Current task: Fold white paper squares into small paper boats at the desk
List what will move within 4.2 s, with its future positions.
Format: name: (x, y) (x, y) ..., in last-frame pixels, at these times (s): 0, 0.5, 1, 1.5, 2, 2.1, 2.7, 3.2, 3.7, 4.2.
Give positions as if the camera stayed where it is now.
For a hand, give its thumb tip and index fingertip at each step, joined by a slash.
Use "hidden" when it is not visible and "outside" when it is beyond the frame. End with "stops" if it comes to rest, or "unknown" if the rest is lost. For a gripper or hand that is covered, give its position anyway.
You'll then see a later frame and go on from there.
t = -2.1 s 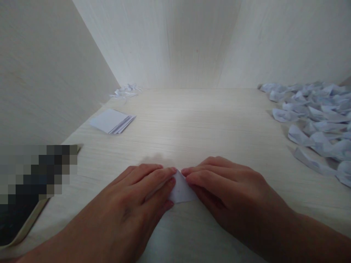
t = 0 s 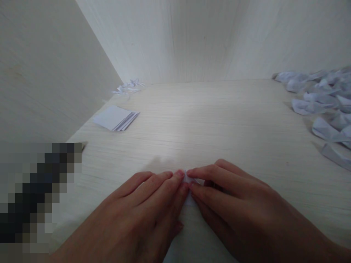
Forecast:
folded white paper: (188, 187) (187, 189) (188, 196) (190, 219) (187, 215) (183, 217) (217, 226) (212, 150) (205, 130) (206, 130)
left hand: (174, 210)/(198, 189) (173, 210)/(194, 189) (189, 204)/(188, 191) (187, 219)/(189, 192) (193, 189)/(189, 183) (196, 188)/(190, 181) (212, 235)/(209, 187) (231, 152)/(193, 134) (215, 142)/(198, 111) (222, 143)/(199, 117)
right hand: (200, 192)/(185, 203) (213, 212)/(185, 187) outside/(195, 209) outside/(192, 206) outside/(205, 210) outside/(201, 210) (201, 252)/(230, 184) (217, 159)/(224, 152) (209, 139)/(204, 123) (213, 133)/(206, 114)

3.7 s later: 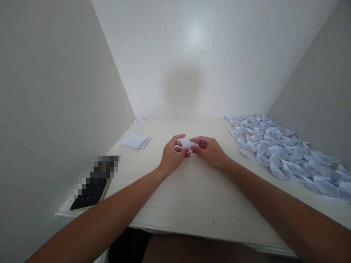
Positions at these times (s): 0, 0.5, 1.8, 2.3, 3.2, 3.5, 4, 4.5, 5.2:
left hand: (191, 148)/(184, 137) (192, 147)/(185, 139) (192, 146)/(184, 138) (192, 146)/(183, 139) (191, 147)/(182, 140) (191, 146)/(182, 140) (192, 146)/(183, 140) (192, 146)/(182, 140) (189, 145)/(192, 147)

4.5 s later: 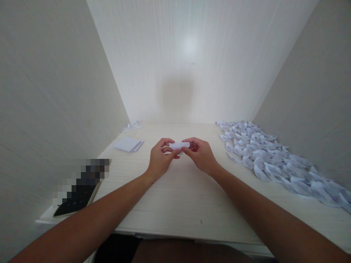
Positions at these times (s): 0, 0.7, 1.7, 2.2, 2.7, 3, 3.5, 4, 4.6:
left hand: (183, 149)/(174, 143) (180, 148)/(183, 149) (184, 151)/(180, 149) (185, 150)/(181, 146) (180, 147)/(176, 143) (180, 146)/(180, 144) (180, 148)/(180, 146) (182, 149)/(170, 145) (179, 146)/(170, 143)
right hand: (181, 147)/(181, 143) (183, 148)/(181, 141) (183, 144)/(186, 141) (183, 142)/(186, 137) (182, 147)/(184, 142) (181, 148)/(182, 144) (180, 147)/(182, 146) (181, 148)/(183, 142) (187, 144)/(192, 141)

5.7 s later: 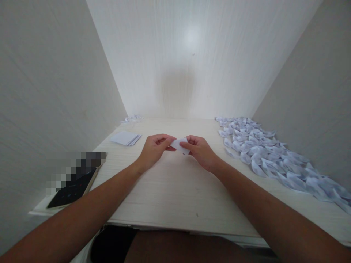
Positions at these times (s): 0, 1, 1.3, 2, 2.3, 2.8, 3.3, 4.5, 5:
folded white paper: (180, 145) (184, 145) (184, 145) (181, 144) (179, 143) (178, 140) (178, 137) (181, 140) (178, 134)
left hand: (177, 138)/(176, 141) (173, 146)/(175, 146) (176, 147)/(177, 148) (176, 144)/(173, 148) (176, 142)/(173, 144) (175, 139)/(169, 139) (172, 137)/(167, 136) (174, 145)/(176, 140) (171, 138)/(171, 136)
right hand: (179, 142)/(182, 145) (179, 145)/(182, 142) (179, 146)/(181, 142) (179, 143)/(183, 141) (181, 140)/(185, 139) (183, 136)/(184, 135) (186, 133)/(186, 136) (186, 137)/(189, 136) (185, 140)/(184, 134)

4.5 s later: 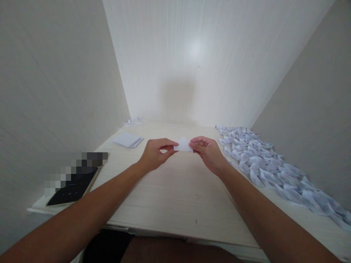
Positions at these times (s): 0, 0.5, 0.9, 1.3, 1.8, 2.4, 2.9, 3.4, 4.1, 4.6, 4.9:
left hand: (176, 150)/(179, 146) (174, 144)/(174, 141) (178, 147)/(178, 145) (179, 144)/(175, 144) (178, 144)/(173, 142) (181, 147)/(174, 144) (179, 147)/(174, 143) (175, 140)/(168, 138) (177, 144)/(173, 140) (178, 143)/(174, 146) (179, 143)/(178, 148)
right hand: (188, 144)/(191, 143) (189, 146)/(188, 140) (187, 144)/(188, 144) (186, 142)/(187, 144) (182, 146)/(186, 142) (182, 146)/(186, 144) (182, 146)/(185, 147) (178, 151)/(181, 153) (180, 149)/(183, 151) (183, 144)/(185, 146) (189, 140)/(192, 141)

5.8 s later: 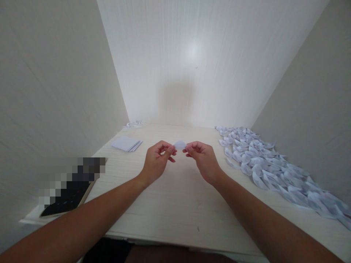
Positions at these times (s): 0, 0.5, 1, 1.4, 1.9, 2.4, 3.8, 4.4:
folded white paper: (180, 145) (179, 145) (179, 145) (178, 144) (177, 145) (176, 145) (190, 143) (188, 140)
left hand: (177, 145)/(175, 149) (179, 148)/(174, 142) (179, 147)/(174, 142) (179, 147)/(174, 142) (179, 148)/(173, 141) (178, 148)/(172, 142) (187, 151)/(191, 145) (186, 147)/(187, 140)
right hand: (185, 146)/(185, 149) (185, 148)/(187, 150) (182, 148)/(182, 143) (182, 147)/(181, 143) (181, 147)/(180, 145) (180, 148)/(179, 146) (192, 145)/(187, 136) (191, 142)/(185, 136)

